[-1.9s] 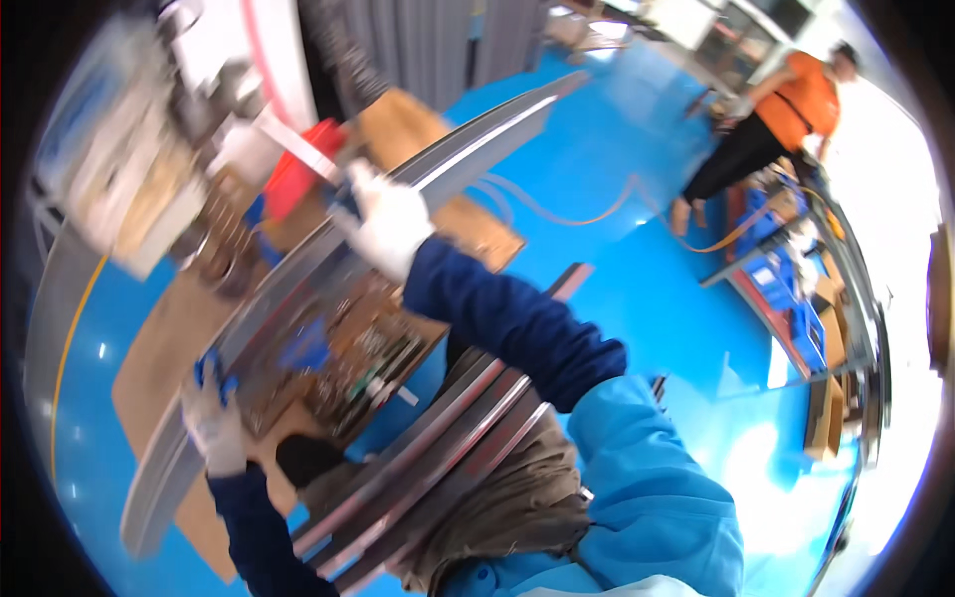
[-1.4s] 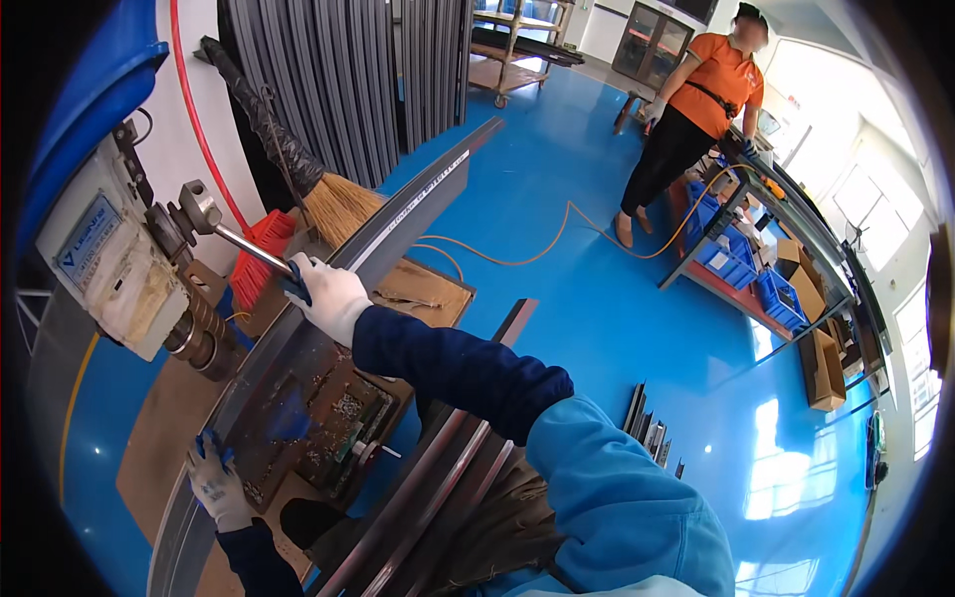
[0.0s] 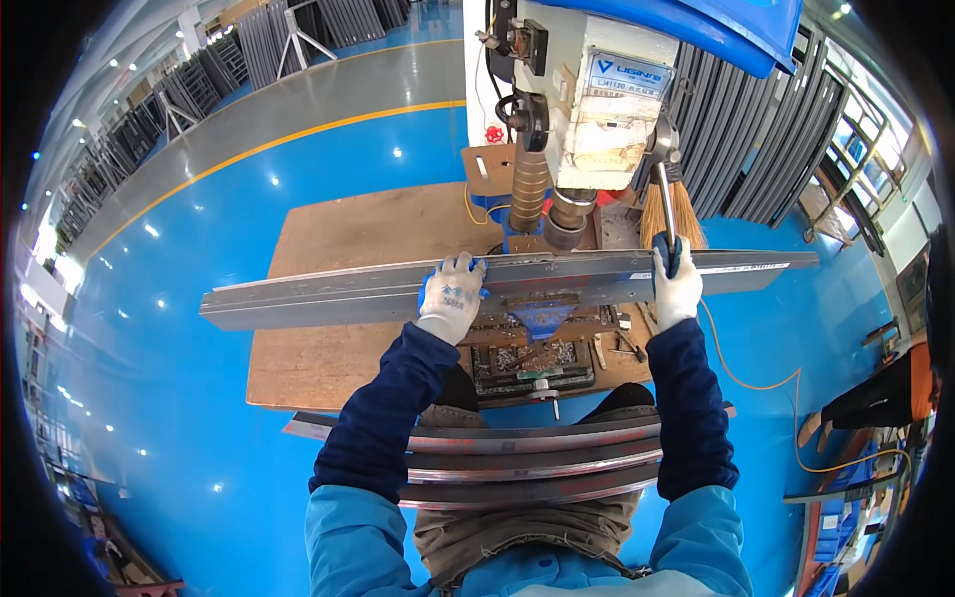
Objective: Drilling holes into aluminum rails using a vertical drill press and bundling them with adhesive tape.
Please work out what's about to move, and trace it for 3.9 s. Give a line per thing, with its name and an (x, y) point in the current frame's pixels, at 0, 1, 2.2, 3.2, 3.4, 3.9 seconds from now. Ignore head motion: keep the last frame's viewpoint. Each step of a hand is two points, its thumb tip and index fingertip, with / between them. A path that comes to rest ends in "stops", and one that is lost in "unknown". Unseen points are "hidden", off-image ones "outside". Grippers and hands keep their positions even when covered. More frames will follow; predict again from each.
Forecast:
drill press feed lever: (667, 212) (684, 214) (710, 86) (778, 143) hidden hidden
long aluminum rail with white label: (537, 278) (547, 279) (555, 275) (549, 282) (532, 286) (522, 293)
left hand: (472, 291)/(476, 267) (477, 284)/(481, 263) (460, 288)/(465, 263) (478, 300)/(473, 285) (500, 278)/(500, 274) (492, 290)/(496, 286)
right hand: (658, 256)/(671, 242) (685, 265)/(696, 250) (747, 62)/(747, 33) (741, 54)/(742, 48) unknown

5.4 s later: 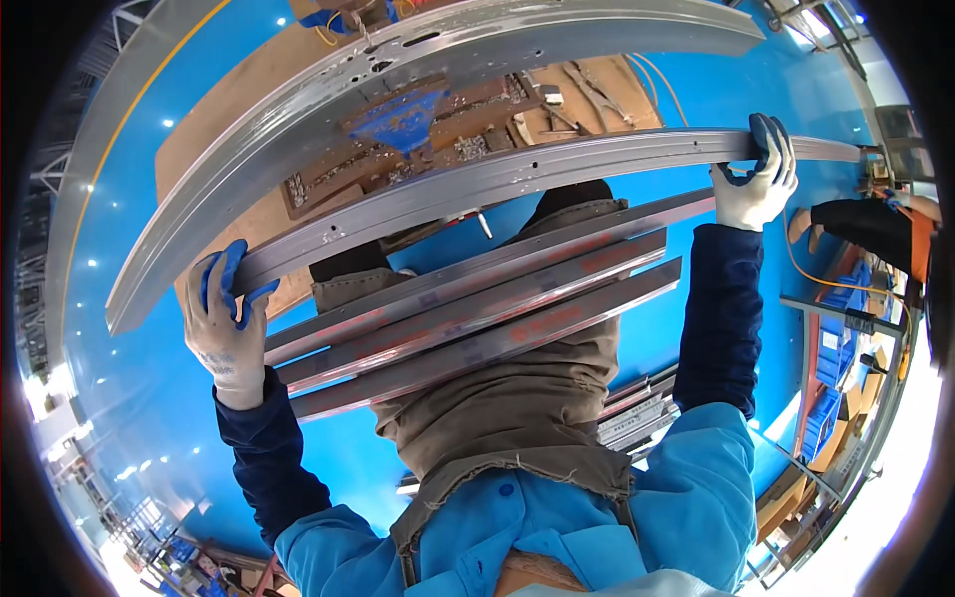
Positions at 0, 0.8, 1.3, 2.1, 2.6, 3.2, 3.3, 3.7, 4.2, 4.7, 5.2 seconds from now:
long aluminum rail with white label: (492, 178) (504, 192) (564, 182) (580, 175) (615, 178) (602, 209) (607, 210) (609, 209) (638, 195) (619, 188) (582, 224)
left hand: (266, 284)/(232, 250) (250, 298)/(217, 269) (252, 290)/(232, 254) (253, 289)/(235, 257) (258, 302)/(243, 284) (265, 310)/(251, 294) (266, 313)/(252, 296) (262, 319)/(248, 302) (267, 315)/(255, 293) (255, 319)/(241, 298) (253, 306)/(241, 286)
right hand: (721, 156)/(756, 123) (721, 169)/(762, 141) (742, 180)/(784, 148) (772, 194)/(835, 169) (785, 192)/(882, 210) (828, 261)/(855, 205) (831, 266)/(861, 201) (843, 294)/(865, 203) (800, 299)/(825, 200) (738, 336)/(782, 188) (699, 351)/(768, 201)

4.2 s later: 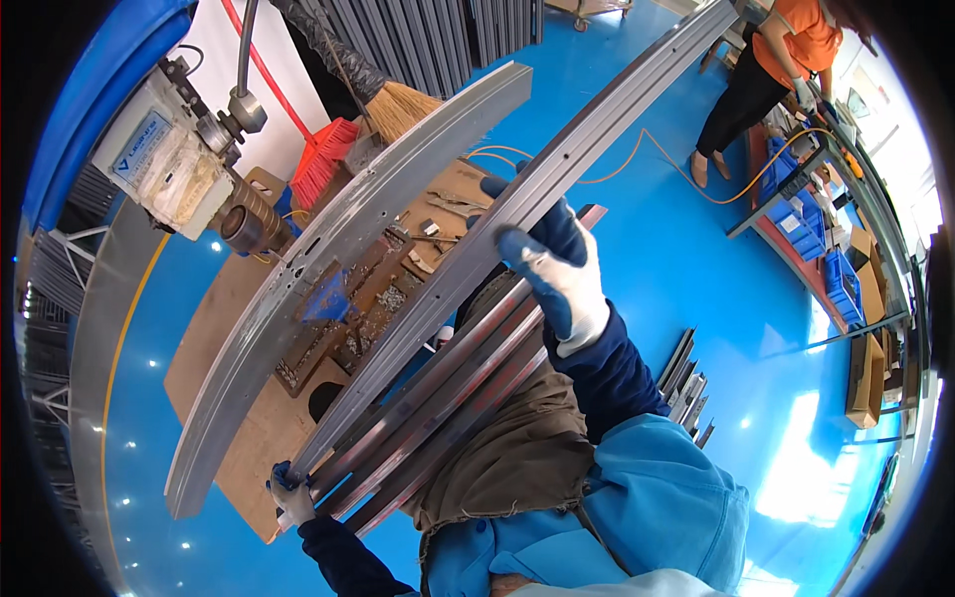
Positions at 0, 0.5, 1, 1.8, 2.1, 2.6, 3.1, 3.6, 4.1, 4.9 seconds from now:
long aluminum rail with white label: (470, 264) (420, 280) (378, 330) (416, 346) (434, 328) (433, 332) (404, 359) (414, 356) (409, 352) (449, 333)
left hand: (303, 480)/(287, 466) (295, 489)/(278, 475) (290, 479)/(274, 465) (266, 475)/(242, 454) (266, 463)/(242, 436) (273, 457)/(251, 429) (301, 480)/(288, 459) (307, 481)/(300, 457) (328, 458)/(323, 442) (355, 407)/(353, 407)
right hand: (513, 242)/(518, 171) (447, 294)/(467, 204) (429, 314)/(463, 218) (613, 187)/(585, 183) (631, 191)/(604, 189) (615, 204)/(593, 205) (530, 280)/(523, 260) (549, 255)/(555, 243) (469, 300)/(473, 296) (480, 282)/(483, 272)

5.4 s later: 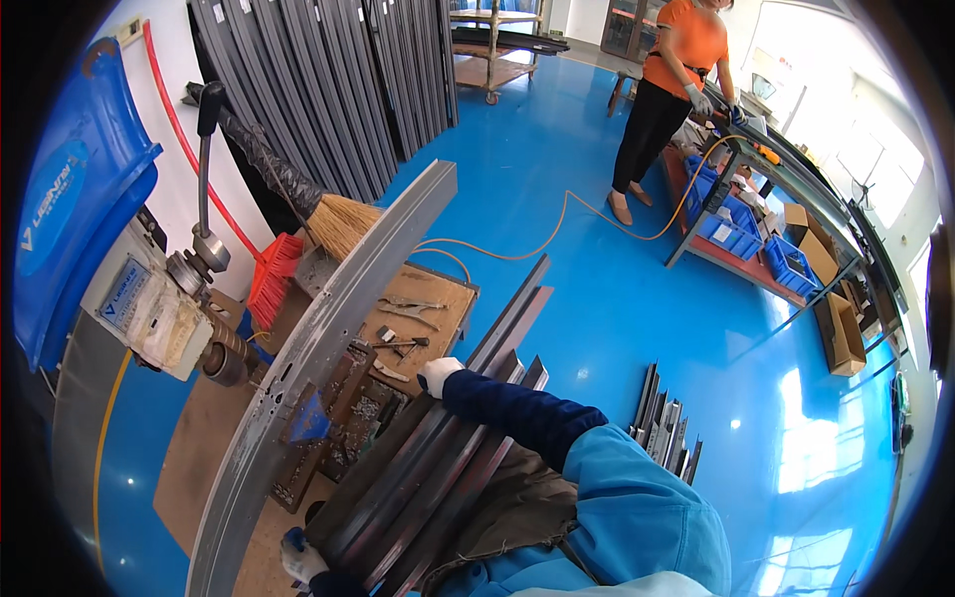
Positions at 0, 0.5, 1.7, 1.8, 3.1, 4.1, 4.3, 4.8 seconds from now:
long aluminum rail with white label: (425, 433) (438, 416) (393, 444) (396, 444) (425, 423) (456, 417) (455, 414) (438, 435)
long aluminum rail with red print: (440, 445) (456, 438) (442, 468) (442, 466) (464, 461) (481, 448) (481, 443) (478, 472)
short aluminum rail with red print: (445, 470) (460, 457) (450, 485) (450, 485) (470, 475) (482, 464) (482, 460) (477, 489)
short aluminum rail with red print: (469, 488) (475, 481) (474, 506) (474, 506) (486, 487) (495, 475) (491, 477) (490, 502)
left hand: (299, 547)/(291, 537) (337, 548)/(318, 544) (330, 530)/(316, 529) (330, 532)/(317, 530) (419, 471)/(394, 458) (418, 485)/(394, 472) (412, 491)/(387, 478) (410, 494)/(386, 485)
right hand: (434, 388)/(436, 382) (474, 358)/(478, 350) (444, 389)/(449, 379) (445, 388)/(448, 378) (473, 363)/(486, 359) (490, 363)/(486, 348) (521, 376)/(516, 356) (558, 384)/(554, 362)

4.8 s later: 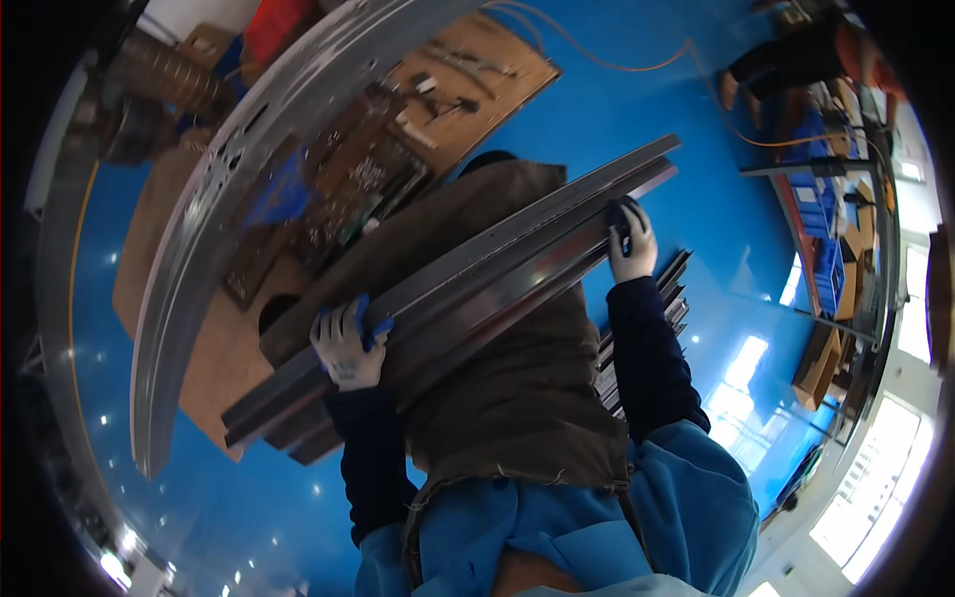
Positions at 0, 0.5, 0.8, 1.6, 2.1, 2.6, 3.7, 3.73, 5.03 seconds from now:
long aluminum rail with white label: (463, 270) (432, 276) (414, 289) (424, 294) (476, 263) (475, 273) (461, 283) (454, 287) (457, 271)
long aluminum rail with red print: (472, 291) (454, 301) (444, 311) (451, 313) (484, 292) (482, 306) (474, 322) (468, 327) (471, 305)
short aluminum rail with red print: (469, 319) (462, 334) (454, 344) (462, 342) (490, 323) (487, 332) (479, 353) (475, 357) (483, 333)
short aluminum rail with red print: (477, 339) (474, 355) (470, 370) (477, 365) (498, 346) (497, 351) (488, 373) (487, 375) (499, 350)
left hand: (390, 318)/(362, 299) (378, 341)/(347, 321) (329, 404)/(294, 401) (339, 398)/(299, 387) (414, 351)/(370, 317) (431, 360)/(384, 328) (418, 359)/(378, 338) (416, 362)/(377, 342) (391, 365)/(359, 348)
right hand: (610, 232)/(619, 207) (614, 235)/(612, 211) (621, 230)/(616, 211) (491, 267)/(479, 229) (585, 239)/(592, 209) (522, 98)/(514, 80) (382, 66)/(384, 60) (375, 69)/(376, 63) (455, 49)/(459, 38)

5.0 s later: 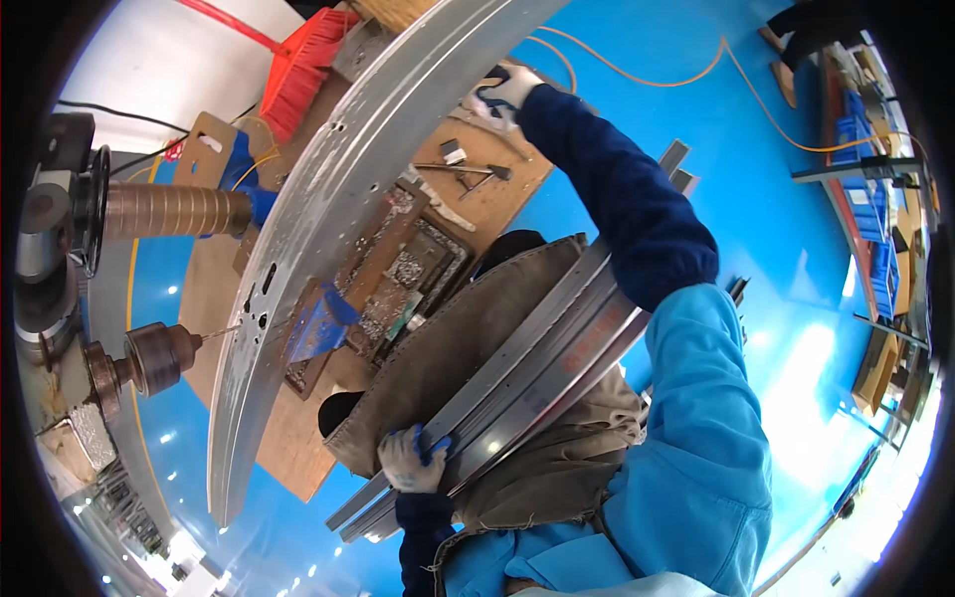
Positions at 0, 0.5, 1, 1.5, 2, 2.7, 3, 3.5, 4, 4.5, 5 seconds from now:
long aluminum rail with white label: (515, 348) (514, 326) (502, 317) (499, 306) (515, 317) (435, 427) stops
long aluminum rail with red print: (531, 366) (534, 344) (533, 330) (554, 343) (544, 350) (513, 406) (456, 410) (294, 480) outside (586, 171) (529, 362)
short aluminum rail with red print: (545, 384) (529, 365) stops
short aluminum rail with red print: (560, 400) (542, 379) stops
roll of adhesive tape: (489, 104) (581, 160) (672, 233) (675, 221) (686, 222) (752, 207) (849, 239) (438, 474) hidden hidden (635, 343)
left hand: (450, 440)/(419, 422) (385, 451)/(364, 431) (378, 452)/(358, 428) (390, 452)/(375, 425) (420, 441)/(395, 415) (448, 479)/(419, 473) (390, 513)/(381, 529) outside (543, 551)/(467, 583) (379, 510)/(330, 515) (380, 499)/(366, 482)
right hand: (495, 84)/(497, 69) (755, 233)/(758, 216) (688, 207)/(673, 211) (712, 224)/(687, 214) (713, 213)/(687, 213) (793, 197)/(773, 169) (787, 268)/(807, 234) (513, 505)/(459, 505) unknown

